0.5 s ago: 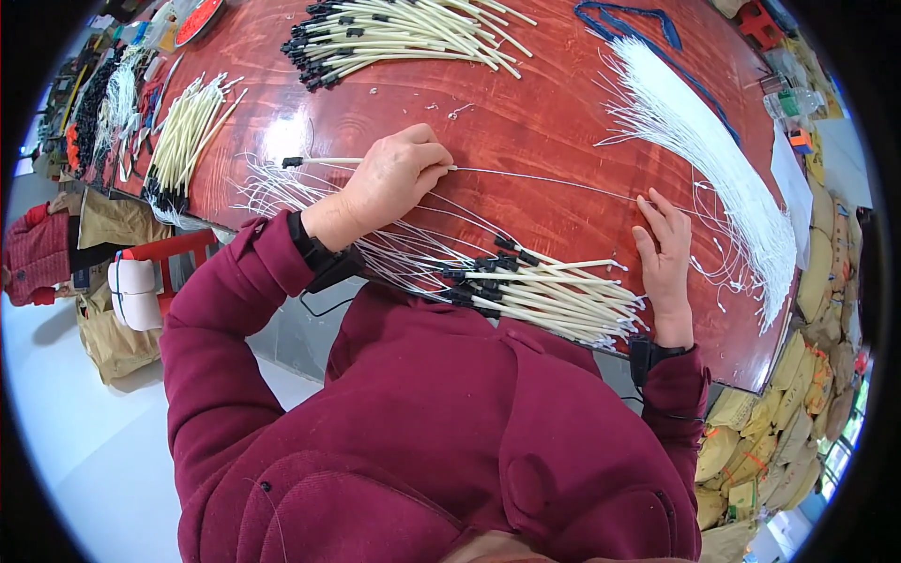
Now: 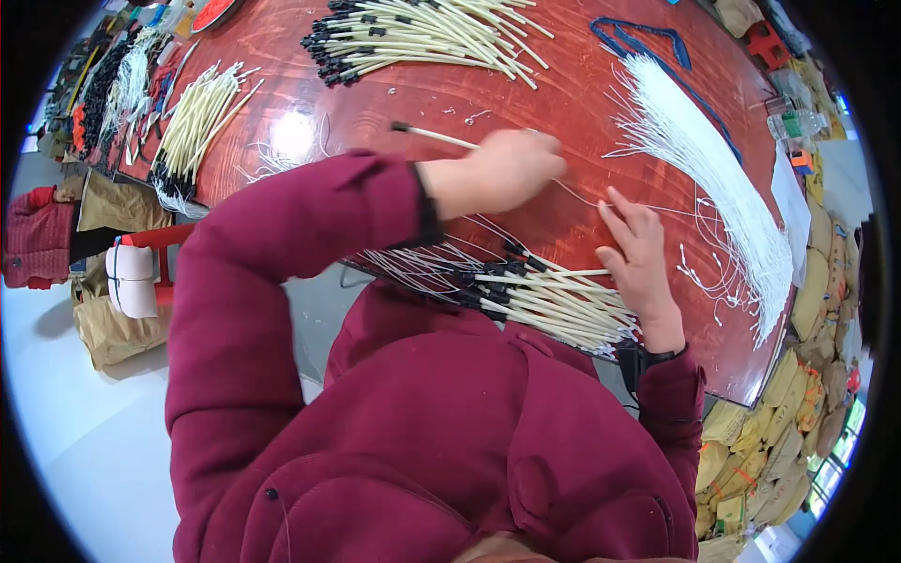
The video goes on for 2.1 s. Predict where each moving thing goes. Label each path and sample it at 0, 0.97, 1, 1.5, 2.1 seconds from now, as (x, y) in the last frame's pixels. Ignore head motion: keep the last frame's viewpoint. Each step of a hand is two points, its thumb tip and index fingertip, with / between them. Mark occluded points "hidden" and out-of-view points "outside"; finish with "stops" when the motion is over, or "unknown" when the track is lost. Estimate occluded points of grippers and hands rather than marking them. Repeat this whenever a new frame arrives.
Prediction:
cream tube with black tip: (470, 146) (528, 165) (536, 169) (570, 275) hidden
thin white string: (594, 204) (444, 128) (446, 125) (476, 215) hidden
left hand: (542, 177)/(545, 174) (395, 101)/(389, 95) (372, 89)/(368, 84) (251, 135)/(241, 125) (525, 254)/(543, 234)
right hand: (598, 246)/(604, 203) (600, 196)/(602, 193) (607, 203)/(609, 201) (630, 318)/(638, 307) (668, 258)/(686, 236)

